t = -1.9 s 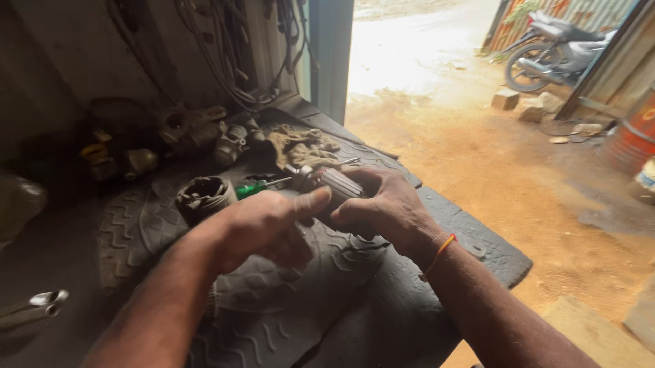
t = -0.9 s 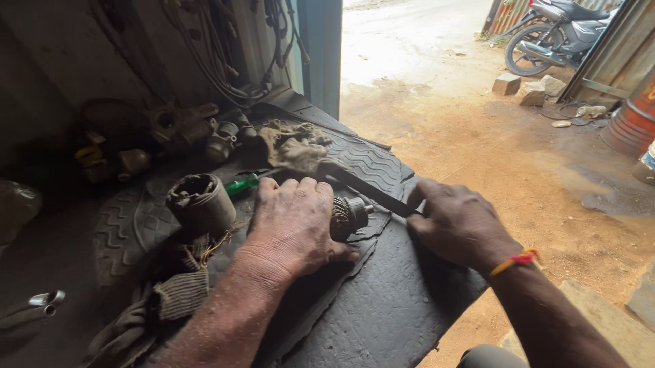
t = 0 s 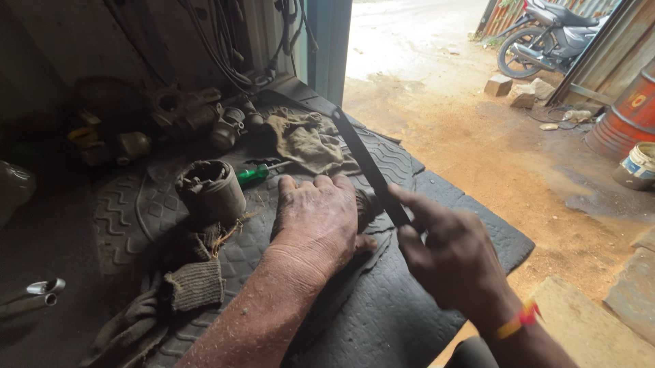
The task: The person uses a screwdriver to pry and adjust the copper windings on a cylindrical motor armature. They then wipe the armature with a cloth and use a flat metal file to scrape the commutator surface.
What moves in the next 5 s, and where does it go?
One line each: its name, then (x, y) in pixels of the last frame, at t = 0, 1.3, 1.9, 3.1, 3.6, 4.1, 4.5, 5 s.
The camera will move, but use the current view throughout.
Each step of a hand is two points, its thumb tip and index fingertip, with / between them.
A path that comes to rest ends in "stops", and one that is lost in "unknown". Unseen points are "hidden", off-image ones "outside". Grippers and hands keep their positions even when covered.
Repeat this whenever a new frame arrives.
flat metal file blade: (392, 204) (505, 218) hidden (498, 204) (488, 201) (478, 192) (481, 189) (478, 186)
left hand: (375, 249)/(331, 189) (365, 252)/(351, 189) (359, 261)/(359, 179) (370, 169)/(358, 189) (366, 166)/(354, 178) stops
right hand: (405, 229)/(389, 191) (518, 239)/(491, 198) (528, 194)/(530, 182) (420, 201)/(417, 183) (406, 202)/(404, 183) (399, 199)/(395, 183) stops

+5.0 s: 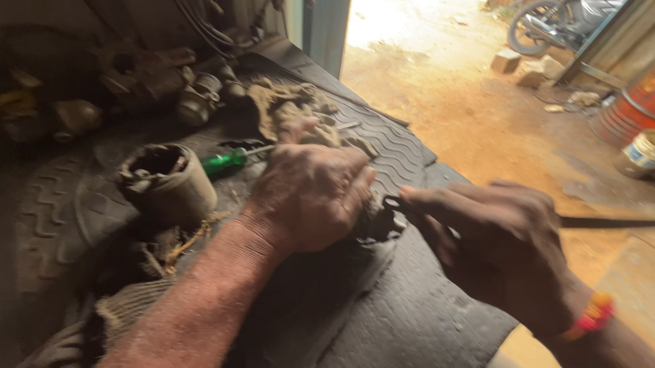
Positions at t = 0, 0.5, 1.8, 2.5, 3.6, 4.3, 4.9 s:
flat metal file blade: (532, 219) (538, 227) (545, 248) (555, 258) (570, 232) (479, 144) (490, 158)
left hand: (369, 168)/(353, 189) (370, 169)/(355, 189) (370, 156)/(359, 185) (370, 154)/(360, 183) (372, 154)/(363, 180) (374, 169)/(357, 193) (373, 176)/(352, 193)
right hand: (412, 219)/(408, 202) (419, 219)/(414, 203) (427, 231)/(416, 215) (423, 235)/(416, 220) (422, 232)/(417, 216) (422, 218)/(395, 211) (420, 227)/(403, 219)

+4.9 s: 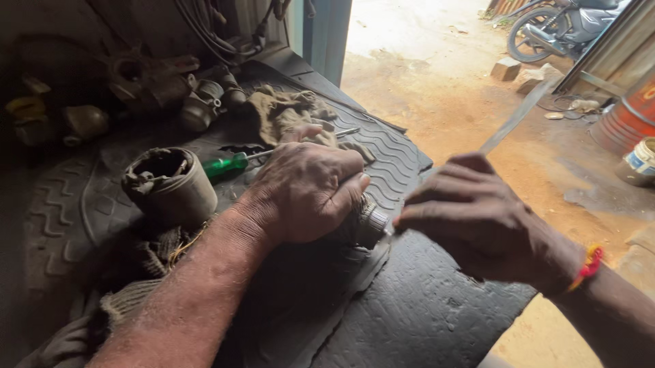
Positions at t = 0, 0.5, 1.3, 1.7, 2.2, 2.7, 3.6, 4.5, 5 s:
cylindrical motor armature: (350, 215) (352, 218) (342, 232) (340, 236) (343, 229) (341, 232) (342, 233) (347, 231) (346, 225)
flat metal file blade: (471, 162) (461, 155) (451, 184) (450, 187) (457, 180) (458, 178) (453, 184) (486, 179) (450, 183)
left hand: (363, 179)/(345, 195) (360, 185)/(345, 195) (341, 213)/(351, 197) (340, 214)/(349, 200) (341, 200)/(347, 201) (342, 197)/(346, 199) (337, 210)/(342, 202) (354, 194)/(350, 202) (348, 190)/(349, 193)
right hand: (407, 226)/(391, 219) (403, 221)/(390, 212) (398, 240)/(387, 233) (397, 244)/(386, 233) (393, 234)/(383, 220) (387, 239)/(378, 227) (391, 239)/(384, 229) (409, 209)/(405, 200) (388, 225)/(382, 216)

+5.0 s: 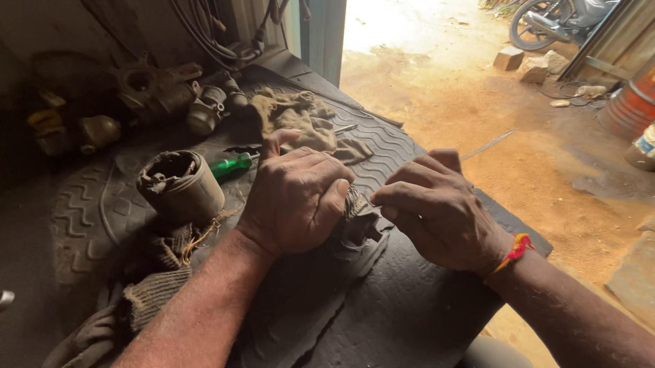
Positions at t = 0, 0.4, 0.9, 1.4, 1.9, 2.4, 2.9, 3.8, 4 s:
flat metal file blade: (438, 171) (445, 166) (452, 165) (454, 159) (466, 159) (453, 159) (442, 164) (438, 169) (428, 169)
left hand: (344, 180)/(346, 184) (344, 181)/(345, 185) (344, 173)/(343, 184) (351, 170)/(350, 179) (355, 164)/(353, 173) (352, 168)/(356, 169) (338, 183)/(342, 182) stops

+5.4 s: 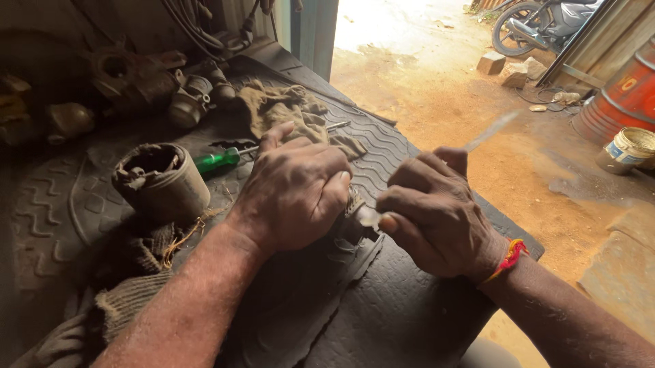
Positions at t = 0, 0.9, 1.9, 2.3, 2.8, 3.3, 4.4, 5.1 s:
cylindrical motor armature: (342, 212) (337, 214) (339, 213) (342, 211) (346, 201) (345, 199) (353, 188) (356, 186)
flat metal file blade: (443, 166) (428, 175) (438, 168) (439, 166) (449, 164) (453, 163) (468, 150) (454, 156)
left hand: (340, 176)/(339, 184) (333, 188)/(338, 180) (340, 179)/(340, 180) (345, 176)/(343, 178) (361, 150)/(347, 172) (368, 141)/(344, 175) (367, 129)/(353, 162) (373, 126)/(351, 163)
right hand: (381, 220)/(381, 210) (377, 232)/(379, 213) (360, 246)/(381, 209) (361, 243)/(380, 209) (364, 235)/(388, 201) (367, 230)/(395, 200) (389, 241)/(407, 175) (381, 236)/(400, 184)

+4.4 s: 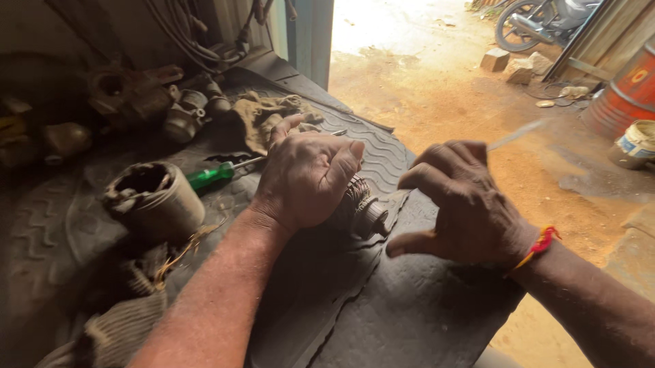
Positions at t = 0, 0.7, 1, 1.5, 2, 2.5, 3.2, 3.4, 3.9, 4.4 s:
cylindrical motor armature: (346, 202) (349, 200) (350, 202) (351, 201) (352, 201) (355, 199) (354, 194) stops
flat metal file blade: (464, 160) (449, 166) (451, 162) (464, 155) (464, 154) (468, 158) (462, 159) (470, 153) (472, 153) (460, 162)
left hand: (358, 142)/(346, 175) (365, 137)/(345, 176) (365, 138)/(345, 178) (370, 139)/(350, 177) (371, 132)/(349, 169) (370, 131)/(349, 174) (371, 135)/(349, 179) stops
right hand: (385, 256)/(401, 187) (377, 250)/(395, 196) (371, 251)/(396, 198) (371, 251)/(399, 200) (371, 250)/(400, 202) (375, 252)/(404, 192) (376, 247)/(398, 195) (375, 246)/(403, 199) (376, 245)/(407, 197) (380, 246)/(410, 195)

